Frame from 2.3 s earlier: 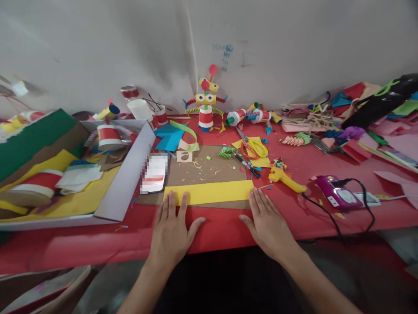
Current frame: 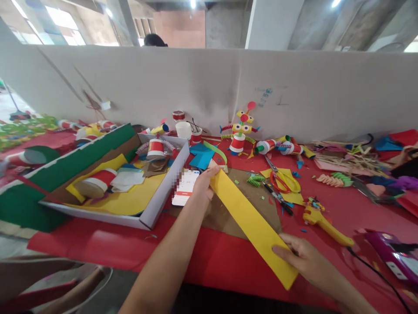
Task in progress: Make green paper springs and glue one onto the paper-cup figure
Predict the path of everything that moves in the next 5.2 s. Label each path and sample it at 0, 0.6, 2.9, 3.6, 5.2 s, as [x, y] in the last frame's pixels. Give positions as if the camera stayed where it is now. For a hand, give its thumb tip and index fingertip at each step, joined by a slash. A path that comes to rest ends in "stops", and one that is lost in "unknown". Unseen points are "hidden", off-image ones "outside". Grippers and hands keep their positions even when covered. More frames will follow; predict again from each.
long yellow paper strip: [251, 225] [217, 160] [216, 164] [216, 168] [230, 172]
scissors with red and yellow handles: [277, 175] [277, 175] hidden [254, 243] [256, 185]
left hand: [218, 165]/[216, 166] [238, 176]/[234, 171] [227, 171]/[213, 158] [225, 170]/[208, 158] [233, 176]/[225, 156]
right hand: [270, 244]/[266, 248] [285, 213]/[281, 214] unknown

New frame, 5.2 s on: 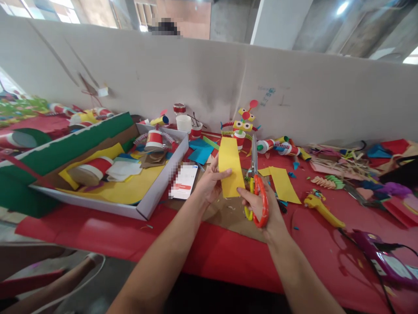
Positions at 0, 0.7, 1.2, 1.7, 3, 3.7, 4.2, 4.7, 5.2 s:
long yellow paper strip: [231, 167] [215, 167] [217, 167] [223, 166] [223, 164] [224, 169] [221, 176] [224, 181] [223, 185]
scissors with red and yellow handles: [255, 181] [263, 252] [255, 246] [247, 216] [249, 209] [253, 206] [246, 207] stops
left hand: [234, 171]/[226, 151] [222, 169]/[215, 156] [223, 170]/[217, 157] [229, 171]/[224, 158] [228, 166]/[226, 161] [227, 169]/[227, 164] [228, 167]/[227, 165] [230, 172]/[230, 169] [225, 166]/[228, 165]
right hand: [237, 191]/[245, 184] [279, 256]/[249, 247] [268, 243]/[243, 240] [262, 209]/[236, 215] [267, 207]/[239, 223] [274, 203]/[241, 223] [265, 202]/[234, 218] stops

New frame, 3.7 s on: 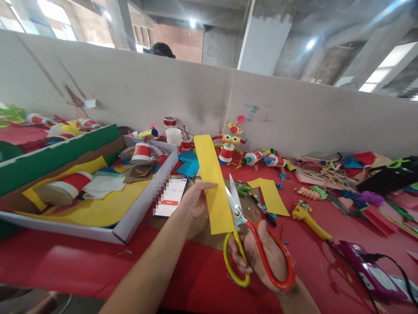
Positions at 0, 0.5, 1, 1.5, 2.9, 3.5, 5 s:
long yellow paper strip: [214, 184] [211, 192] [214, 197] [212, 201] [215, 216] [216, 223] [217, 236]
scissors with red and yellow handles: [242, 224] [235, 225] [237, 223] [237, 225] [237, 220] [236, 219] [233, 213]
right hand: [263, 220]/[230, 243] [253, 219]/[223, 238] [254, 217]/[227, 237] [252, 219]/[225, 236] [254, 212]/[226, 228] [250, 211]/[223, 228] [247, 207]/[222, 227]

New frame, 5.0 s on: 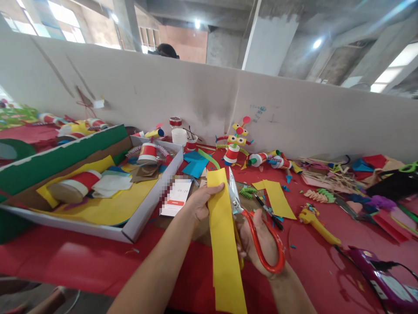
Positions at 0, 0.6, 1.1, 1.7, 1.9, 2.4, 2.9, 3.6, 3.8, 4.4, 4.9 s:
long yellow paper strip: [224, 237] [226, 242] [222, 241] [221, 231] [221, 231] [226, 210] [197, 180] [233, 198] [232, 203] [231, 225] [231, 230]
yellow paper strip offcut: hidden hidden [238, 267] [237, 242] [239, 235] [232, 195] [202, 158] [205, 161] stops
scissors with red and yellow handles: [240, 215] [241, 217] [252, 213] [271, 179] [273, 181] stops
left hand: [225, 186]/[226, 187] [223, 184]/[224, 187] [219, 183]/[222, 185] [215, 181]/[213, 178] [214, 182]/[213, 178] [198, 174]/[198, 175] [186, 168]/[186, 166] [202, 176]/[194, 166] [200, 186]/[193, 173] [194, 212]/[196, 198] [193, 223]/[199, 211]
right hand: [255, 209]/[229, 228] [255, 210]/[228, 225] [263, 211]/[244, 215] [274, 186]/[269, 177] [271, 183]/[267, 178] [226, 197]/[224, 195] [203, 155]/[206, 153] [269, 214]/[267, 207] [273, 212]/[269, 204] [271, 239]/[263, 225] [267, 236]/[264, 237]

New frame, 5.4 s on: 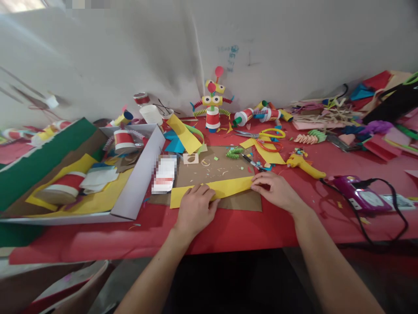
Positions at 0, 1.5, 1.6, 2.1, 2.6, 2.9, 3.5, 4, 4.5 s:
left hand: [217, 199]/[215, 198] [212, 192]/[207, 196] [212, 192]/[206, 195] [208, 194]/[201, 197] [184, 197]/[179, 205] [178, 199]/[177, 198] [200, 216]/[197, 196] [199, 217]/[193, 195] [225, 192]/[229, 186]
right hand: [253, 185]/[252, 189] [256, 186]/[260, 188] [257, 185]/[258, 186] [238, 205]/[232, 190] [237, 208]/[231, 192] [236, 208]/[231, 191] [244, 205]/[239, 190] [250, 207]/[252, 187] [246, 209]/[246, 189]

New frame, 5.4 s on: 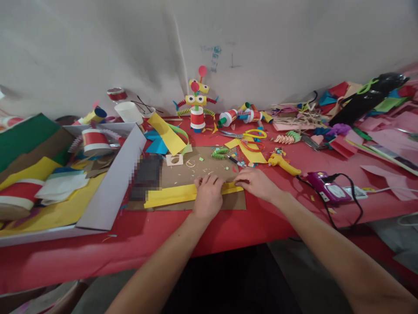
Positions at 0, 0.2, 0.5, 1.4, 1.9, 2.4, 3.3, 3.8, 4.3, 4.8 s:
long yellow paper strip: [194, 193] [193, 194] [192, 194] [187, 198] [191, 203] [201, 199] [201, 200] [201, 207] stops
left hand: [219, 186]/[225, 184] [221, 187]/[226, 187] [224, 191]/[226, 189] [217, 192]/[220, 191] [207, 199]/[210, 196] [189, 205]/[196, 198] [169, 210]/[175, 200] [173, 210]/[178, 205] [174, 213]/[178, 207] [165, 217]/[173, 206]
right hand: [236, 182]/[233, 185] [240, 183]/[231, 184] [240, 185]/[231, 184] [227, 205]/[225, 186] [228, 201]/[225, 186] [226, 206]/[220, 189] [226, 206]/[220, 190] [203, 205]/[195, 201] [206, 204]/[197, 202] [220, 200]/[208, 198]

